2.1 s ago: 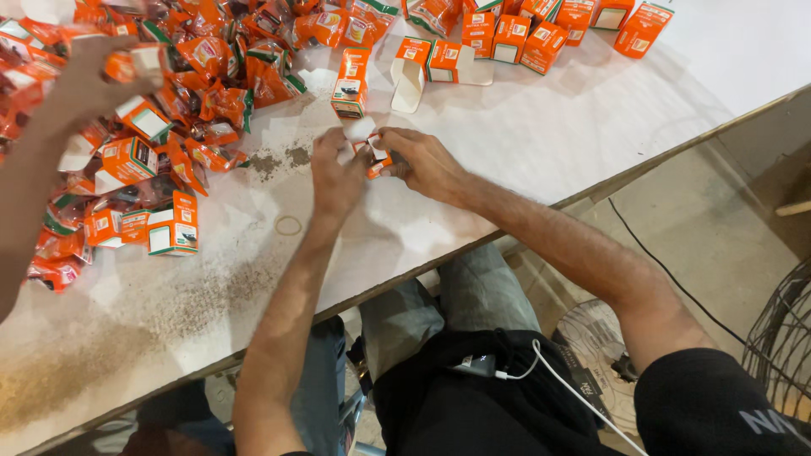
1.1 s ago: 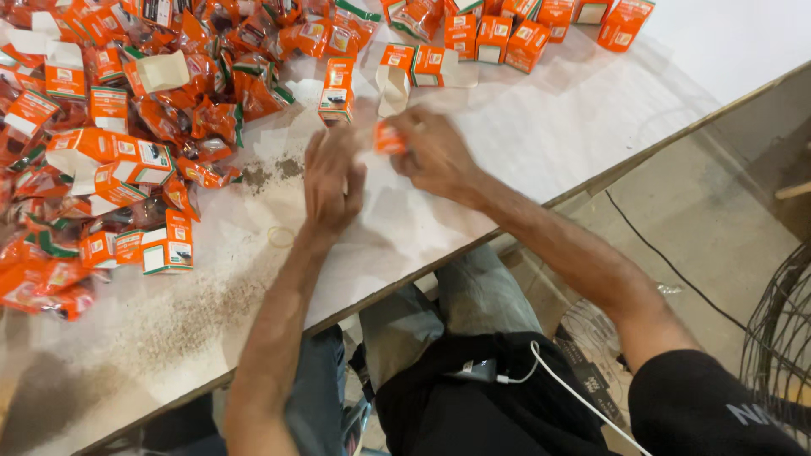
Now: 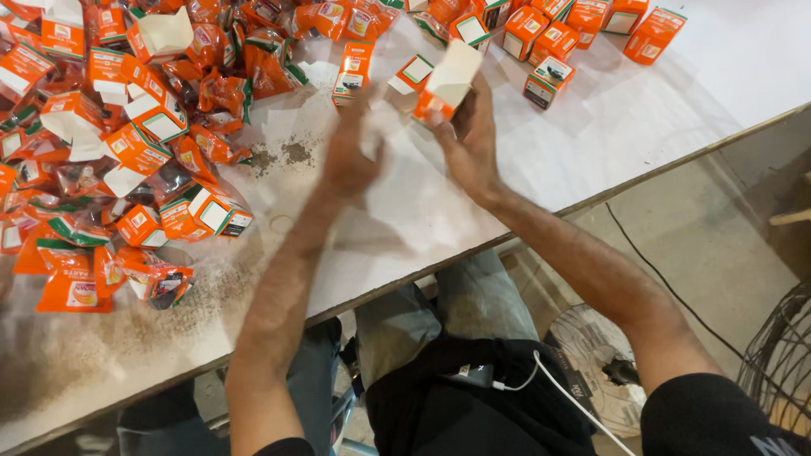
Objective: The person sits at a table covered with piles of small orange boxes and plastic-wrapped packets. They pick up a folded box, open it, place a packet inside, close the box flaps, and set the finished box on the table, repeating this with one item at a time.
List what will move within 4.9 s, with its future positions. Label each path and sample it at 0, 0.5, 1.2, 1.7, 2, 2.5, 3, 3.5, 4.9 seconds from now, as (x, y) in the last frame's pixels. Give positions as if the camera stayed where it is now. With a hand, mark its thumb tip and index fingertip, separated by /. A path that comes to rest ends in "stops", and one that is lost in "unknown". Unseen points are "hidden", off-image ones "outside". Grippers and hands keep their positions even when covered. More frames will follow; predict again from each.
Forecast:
small orange box: (444, 89) (375, 155) (378, 151) (372, 155) (370, 152) (379, 159) (381, 157) (385, 159) (522, 65)
small orange box: (412, 77) (412, 77) (412, 77) (412, 77) (412, 77) (412, 77) (412, 77) (412, 77) (372, 155)
small orange box: (352, 73) (349, 92) stops
orange plastic packet: hidden (319, 120) (370, 150) (366, 151) hidden hidden hidden hidden hidden
left hand: (376, 121)/(366, 76) (315, 127)/(312, 103) (376, 163)/(372, 152) (377, 146)/(372, 145) (369, 154)/(374, 144) (364, 155)/(367, 132) (380, 173)/(376, 162) (378, 172)/(374, 157) (303, 147)/(305, 116)
right hand: (429, 120)/(458, 75) (385, 182)/(378, 141) (380, 187)/(376, 147) (382, 181)/(388, 128) (393, 176)/(374, 137) (393, 177)/(387, 146) (390, 178)/(387, 145) (391, 179)/(389, 158) (388, 180)/(390, 138)

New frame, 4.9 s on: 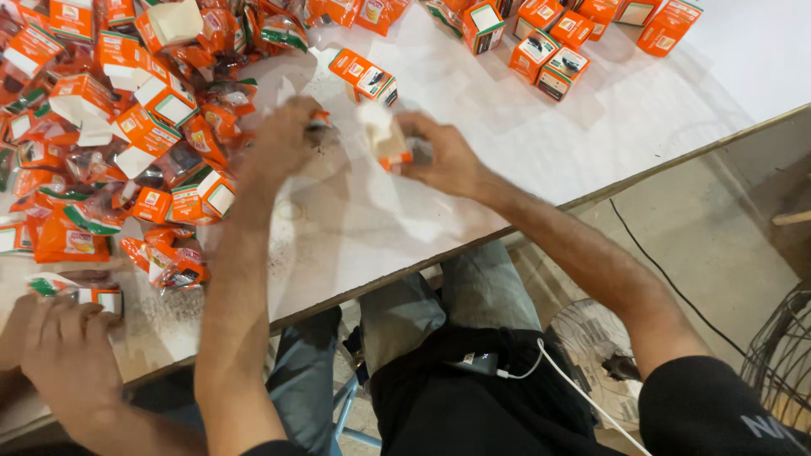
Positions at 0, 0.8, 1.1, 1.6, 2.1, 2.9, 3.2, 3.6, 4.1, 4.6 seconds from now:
small orange box: (387, 141) (389, 155) (380, 156) (380, 157) (392, 160) (515, 37) stops
small orange box: (362, 76) (362, 76) (362, 76) (362, 76) (362, 76) (403, 75) (446, 95) (425, 114) (405, 143) (405, 144)
orange plastic packet: (317, 123) (384, 149) (374, 154) hidden hidden hidden hidden hidden hidden hidden
orange plastic packet: (446, 14) (446, 14) (446, 14) (446, 14) (446, 14) (446, 14) (415, 48) (385, 81) (394, 140) (393, 132)
left hand: (312, 135)/(314, 104) (384, 153)/(380, 148) (375, 146)/(363, 137) (374, 147)/(371, 132) (386, 170)/(382, 156) (400, 78)/(407, 62) unknown
right hand: (398, 169)/(400, 127) (388, 186)/(389, 138) (390, 183)/(384, 143) (391, 183)/(389, 153) (390, 182)/(386, 140) (428, 107)/(426, 52) (433, 119)/(455, 64) (422, 145)/(427, 92) (399, 168)/(396, 130) (393, 169)/(394, 125)

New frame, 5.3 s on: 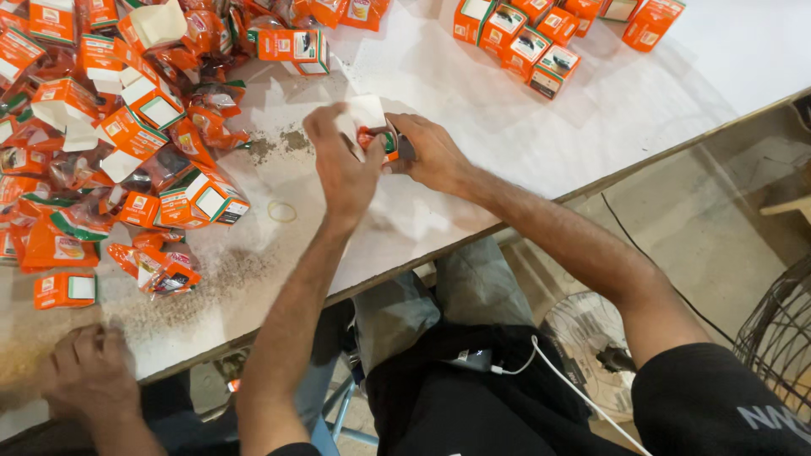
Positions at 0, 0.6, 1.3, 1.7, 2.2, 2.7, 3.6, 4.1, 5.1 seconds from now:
small orange box: (380, 139) (374, 146) (384, 146) (380, 141) (464, 47) stops
small orange box: (294, 48) (294, 48) (294, 48) (294, 48) (390, 95) (403, 104) (398, 135) (380, 133) (393, 135)
left hand: (376, 139)/(363, 121) (357, 135)/(359, 134) (377, 154)/(377, 143) (371, 166)/(370, 135) (383, 82)/(382, 77) unknown
right hand: (388, 173)/(384, 116) (393, 170)/(377, 132) (394, 165)/(393, 130) (406, 151)/(395, 127) (411, 121)/(410, 64) (404, 132)/(414, 88) (386, 160)/(387, 119) (391, 156)/(381, 117) (386, 155)/(402, 117)

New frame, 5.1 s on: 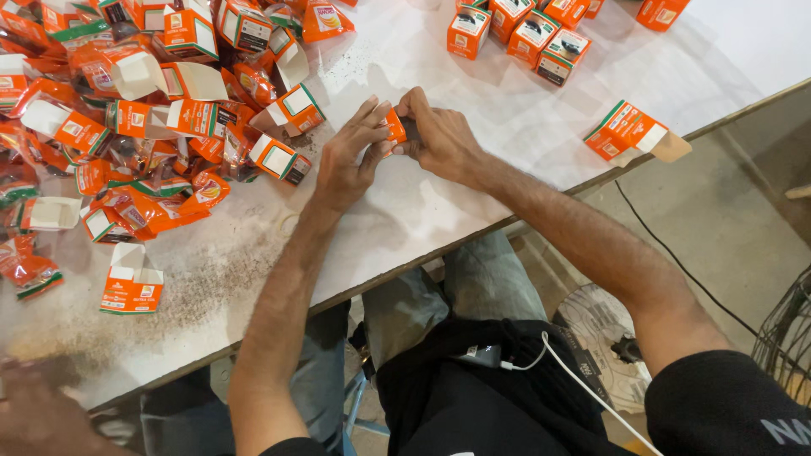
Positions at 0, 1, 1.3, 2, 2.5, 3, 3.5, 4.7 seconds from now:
small orange box: (563, 57) (615, 32) stops
small orange box: (532, 38) (557, 16) stops
small orange box: (625, 132) (591, 93) (513, 90) (395, 115) (411, 130) (405, 134) (389, 132) (397, 131)
orange plastic packet: (326, 20) (326, 20) (326, 20) (367, 77) (386, 130) (392, 128) (381, 128) hidden
left hand: (387, 141)/(384, 133) (588, 45)/outside (370, 64)/(350, 30) (358, 96)/(372, 67) (376, 134)/(365, 121) (391, 128)/(385, 119) (392, 126)/(377, 111) (395, 152)/(393, 126)
right hand: (391, 149)/(406, 109) (578, 72)/(597, 58) (531, 54)/(496, 68) (399, 147)/(401, 104) (400, 161)/(401, 117) (399, 163)/(401, 111) (396, 165)/(398, 105) (401, 153)/(409, 116)

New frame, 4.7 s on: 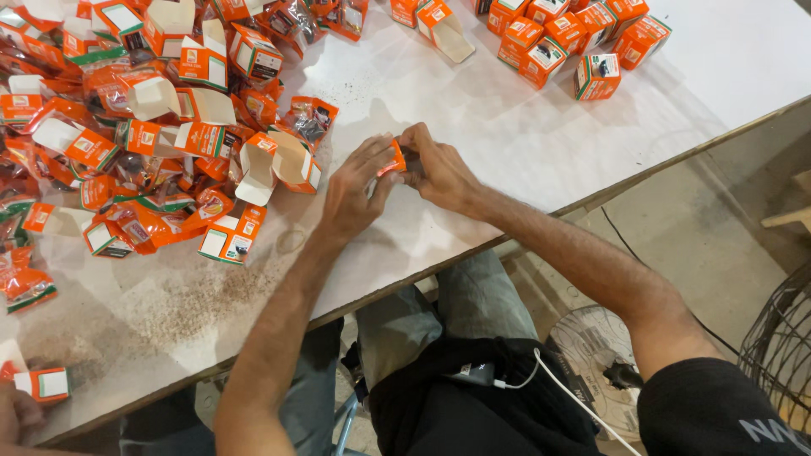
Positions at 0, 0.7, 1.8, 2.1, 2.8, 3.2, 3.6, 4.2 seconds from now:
small orange box: (294, 162) (294, 162) (393, 136) (391, 154) (395, 155) (381, 158) (382, 163) (389, 158)
orange plastic packet: (308, 122) (308, 122) (315, 113) (332, 135) (388, 152) (374, 152) hidden hidden
left hand: (393, 175)/(392, 151) (382, 184)/(394, 172) (337, 128)/(316, 96) (337, 141)/(329, 120) (385, 154)/(373, 138) (375, 149)/(369, 152) (381, 148)/(375, 148) (388, 174)/(384, 165)
right hand: (398, 177)/(407, 142) (402, 182)/(387, 137) (397, 163)/(401, 109) (397, 180)/(395, 136) (391, 187)/(388, 146) (400, 180)/(383, 140) (401, 179)/(385, 148) (395, 180)/(400, 143)

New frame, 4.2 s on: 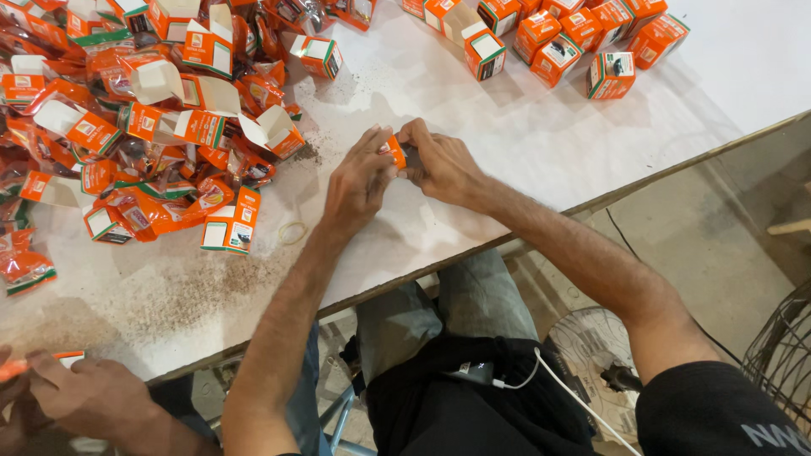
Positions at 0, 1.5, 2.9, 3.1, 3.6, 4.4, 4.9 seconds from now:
small orange box: (450, 16) hidden (384, 148) (397, 151) (392, 146) (380, 154) (389, 152)
orange plastic packet: hidden hidden (322, 131) (380, 150) (389, 146) (375, 152) hidden
left hand: (393, 168)/(389, 159) (386, 173)/(375, 143) (337, 139)/(321, 128) (370, 159)/(367, 148) (387, 146)/(377, 141) (356, 141)/(374, 140) (375, 145)/(379, 129)
right hand: (399, 175)/(406, 137) (450, 28)/(449, 9) (386, 174)/(389, 128) (390, 175)/(389, 137) (388, 179)/(388, 136) (399, 172)/(382, 139) (397, 170)/(399, 140)

